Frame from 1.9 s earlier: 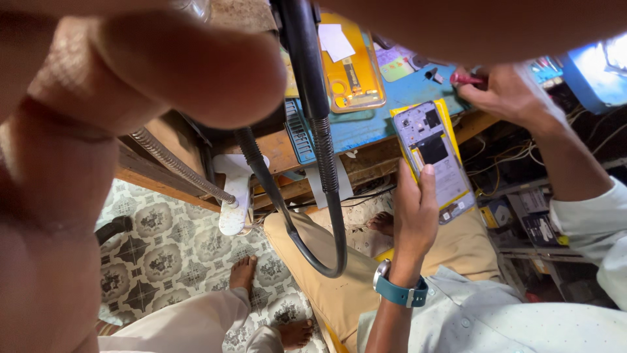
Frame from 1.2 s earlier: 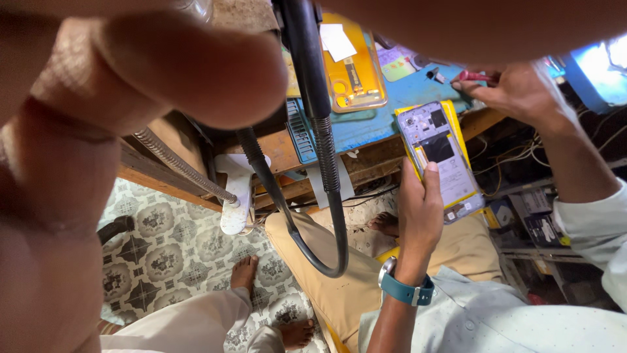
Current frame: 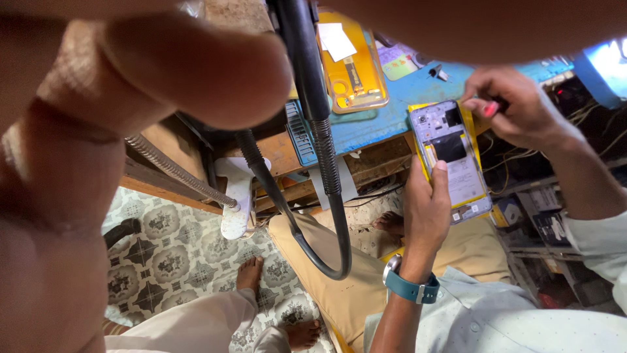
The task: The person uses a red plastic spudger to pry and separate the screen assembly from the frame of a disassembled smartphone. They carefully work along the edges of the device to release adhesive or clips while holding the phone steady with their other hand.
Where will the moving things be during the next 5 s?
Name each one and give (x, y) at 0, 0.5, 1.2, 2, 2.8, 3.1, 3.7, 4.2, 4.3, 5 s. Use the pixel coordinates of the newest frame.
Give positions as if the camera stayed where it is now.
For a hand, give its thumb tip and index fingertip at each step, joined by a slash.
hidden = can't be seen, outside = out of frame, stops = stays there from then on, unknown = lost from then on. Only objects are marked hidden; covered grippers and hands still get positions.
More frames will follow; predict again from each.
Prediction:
red spudger pry tool: (488, 108) (468, 103) (559, 71) (479, 88) (471, 91) (468, 91) (466, 87) stops
right hand: (470, 105)/(469, 100) (461, 106)/(453, 102) (500, 75)/(510, 71) (485, 88)/(573, 44) (478, 91)/(554, 45) (469, 92)/(559, 48) (462, 99)/(468, 75) (456, 99)/(489, 60) (457, 97)/(505, 50) (463, 94)/(514, 32)

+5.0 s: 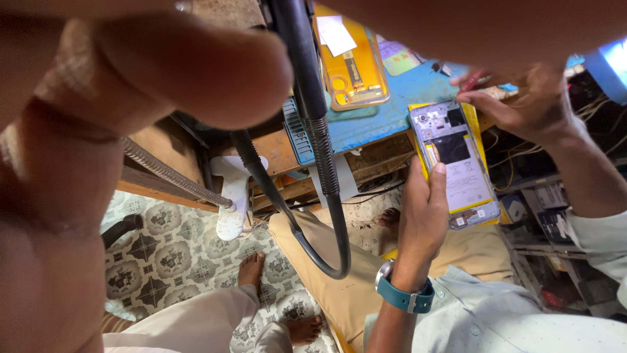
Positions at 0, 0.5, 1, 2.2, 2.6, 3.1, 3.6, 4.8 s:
red spudger pry tool: (471, 81) (472, 84) hidden (433, 89) (438, 86) stops
right hand: (467, 89)/(521, 25) (462, 93)/(505, 37) (450, 80)/(461, 47) (434, 109)/(424, 101) (430, 107)/(424, 97) (438, 88)/(427, 61) (453, 73)/(479, 48) (448, 81)/(505, 39)

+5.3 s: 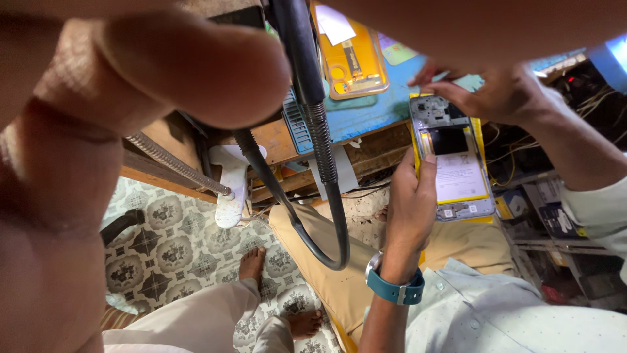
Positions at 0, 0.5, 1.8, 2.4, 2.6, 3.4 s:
red spudger pry tool: (425, 76) (434, 75) (434, 72) (431, 76) (435, 77) (459, 60)
right hand: (425, 86)/(429, 70) (426, 92)/(427, 77) (427, 90)/(436, 69) (424, 93)/(430, 81) (420, 96)/(425, 70) (453, 62)/(449, 41)

